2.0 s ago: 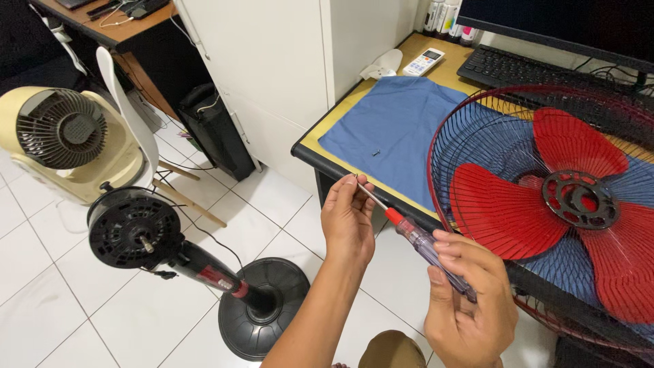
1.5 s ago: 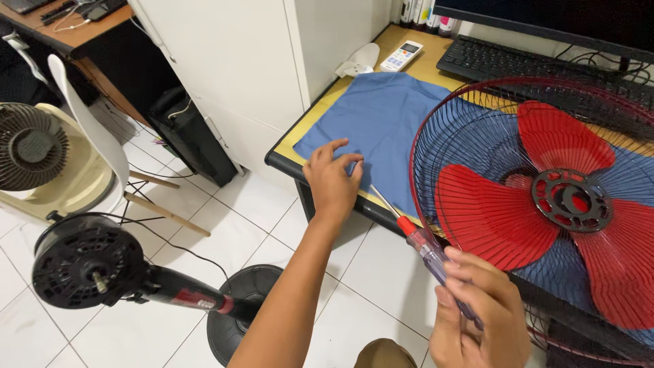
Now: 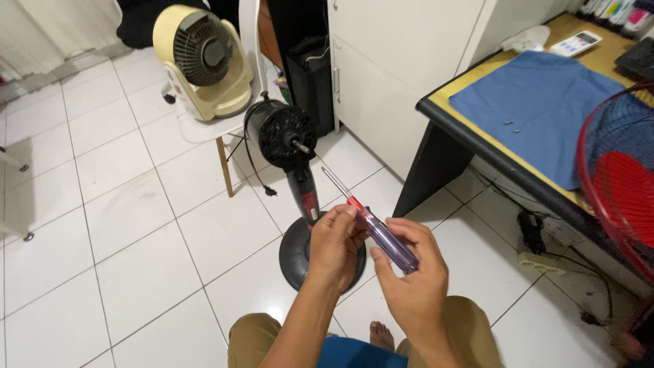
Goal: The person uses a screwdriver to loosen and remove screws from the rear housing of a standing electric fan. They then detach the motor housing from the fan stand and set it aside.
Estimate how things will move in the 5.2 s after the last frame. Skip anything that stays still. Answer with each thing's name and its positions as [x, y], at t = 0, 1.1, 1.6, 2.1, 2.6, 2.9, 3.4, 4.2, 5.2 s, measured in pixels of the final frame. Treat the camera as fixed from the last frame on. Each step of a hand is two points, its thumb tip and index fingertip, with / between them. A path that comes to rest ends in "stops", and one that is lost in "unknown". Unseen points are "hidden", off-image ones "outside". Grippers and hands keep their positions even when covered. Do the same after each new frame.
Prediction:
screwdriver with purple and red handle: [374, 225] [332, 194] [329, 197] [326, 196] [320, 192] [319, 190] [319, 184] [321, 179] [324, 179]
left hand: [349, 207]/[356, 211] [291, 173]/[266, 167] [293, 169]/[262, 161] [292, 169]/[262, 160] [287, 162]/[250, 143] stops
right hand: [375, 250]/[391, 230] [338, 206]/[350, 196] [332, 213]/[341, 201] [332, 210]/[344, 199] [321, 207]/[332, 192] [320, 200]/[334, 192] [321, 200]/[333, 190] [325, 192]/[336, 182] [328, 188]/[342, 193]

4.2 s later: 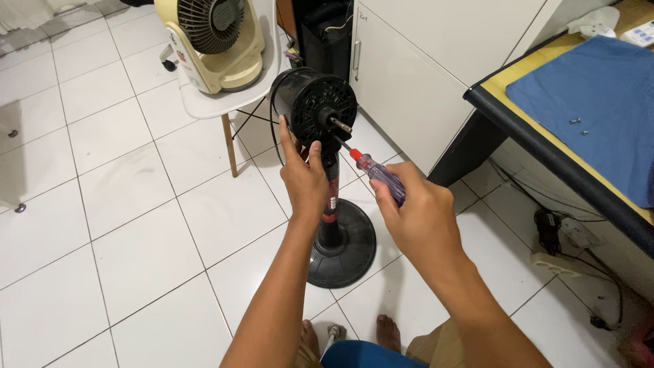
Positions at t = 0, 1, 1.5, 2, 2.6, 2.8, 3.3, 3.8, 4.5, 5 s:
right hand: [374, 182]/[386, 172] [376, 178]/[389, 183] [367, 194]/[372, 164] [378, 179]/[398, 188] [374, 180]/[405, 172] [383, 175]/[399, 188] [375, 193]/[384, 172] [373, 184]/[391, 185] [387, 173]/[398, 183] [376, 193]/[384, 172]

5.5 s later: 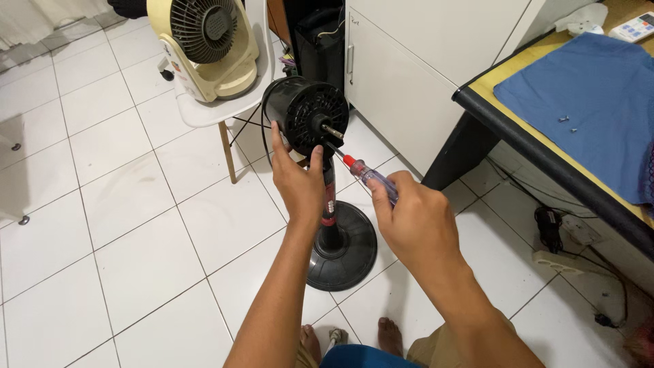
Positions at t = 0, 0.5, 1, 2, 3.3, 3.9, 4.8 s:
right hand: [373, 185]/[387, 191] [366, 195]/[365, 175] [368, 184]/[383, 188] [372, 182]/[386, 190] [365, 197]/[375, 163] [362, 199]/[358, 176] [370, 191]/[387, 192]

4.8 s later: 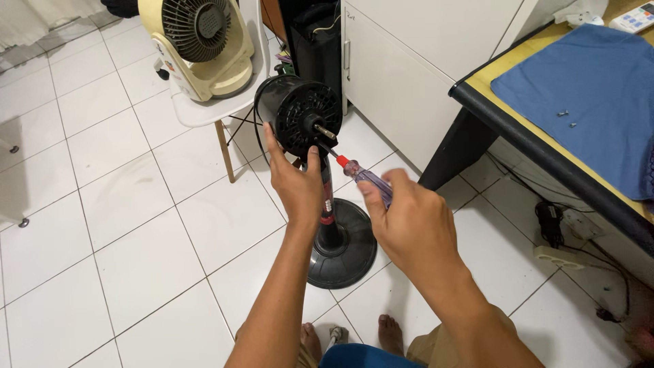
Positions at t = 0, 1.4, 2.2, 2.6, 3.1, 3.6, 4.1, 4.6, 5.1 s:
left hand: [313, 149]/[262, 121] [311, 153]/[264, 128] [313, 155]/[263, 129] [307, 172]/[274, 157] [322, 164]/[313, 145] [316, 156]/[316, 145] [329, 152]/[342, 161] [327, 153]/[346, 156] [335, 160]/[348, 165]
right hand: [367, 191]/[384, 191] [349, 194]/[389, 164] [360, 188]/[383, 192] [362, 193]/[372, 173] [358, 208]/[362, 182] [356, 200]/[369, 169] [360, 202]/[368, 176] [364, 194]/[376, 178] [359, 206]/[370, 165]

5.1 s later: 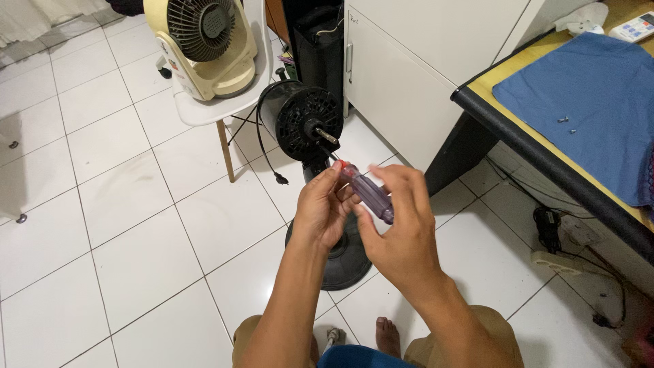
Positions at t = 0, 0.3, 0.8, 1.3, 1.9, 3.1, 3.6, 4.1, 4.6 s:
screwdriver with purple and red handle: [357, 181] [356, 177] [353, 174] [353, 175] [349, 181] [359, 188] [363, 190] [372, 202] [435, 221]
small metal screw: hidden hidden hidden hidden hidden [321, 149] [323, 149] [330, 154] [397, 153]
left hand: [336, 162]/[349, 167] [334, 163]/[349, 159] [336, 164]/[353, 171] [334, 170]/[350, 169] [329, 164]/[347, 169] [334, 167]/[328, 159] [327, 166]/[324, 157] [316, 172]/[329, 155] [364, 159]/[383, 154]
right hand: [360, 209]/[372, 168] [362, 194]/[378, 181] [364, 200]/[365, 179] [358, 193]/[377, 180] [356, 207]/[359, 179] [370, 215]/[377, 199] [371, 217]/[379, 200] [385, 235]/[394, 217] [446, 260]/[466, 247]

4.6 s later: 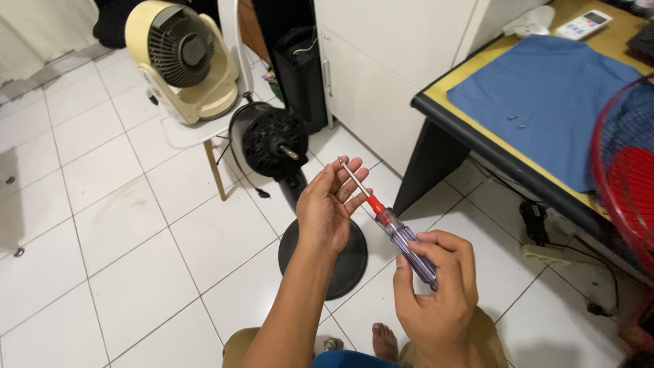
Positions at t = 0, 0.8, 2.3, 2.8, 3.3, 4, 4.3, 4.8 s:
screwdriver with purple and red handle: [388, 221] [640, 254] [467, 256] [452, 233] [513, 86] [530, 65] [517, 79] [517, 79]
small metal screw: [339, 159] [511, 134] [517, 123] stops
left hand: [327, 166]/[346, 161] [524, 131]/[513, 128] [389, 276]/[382, 238] [344, 285]/[347, 269] [335, 275]/[338, 263] [314, 244]/[315, 235] [302, 223]/[300, 214] [315, 207]/[306, 184]
right hand: [401, 256]/[416, 243] [594, 296]/[634, 296] [466, 268]/[496, 259] [471, 254]/[467, 250] [495, 91]/[521, 81] [517, 79]/[537, 70] [457, 264]/[456, 244] [385, 349]/[385, 334]

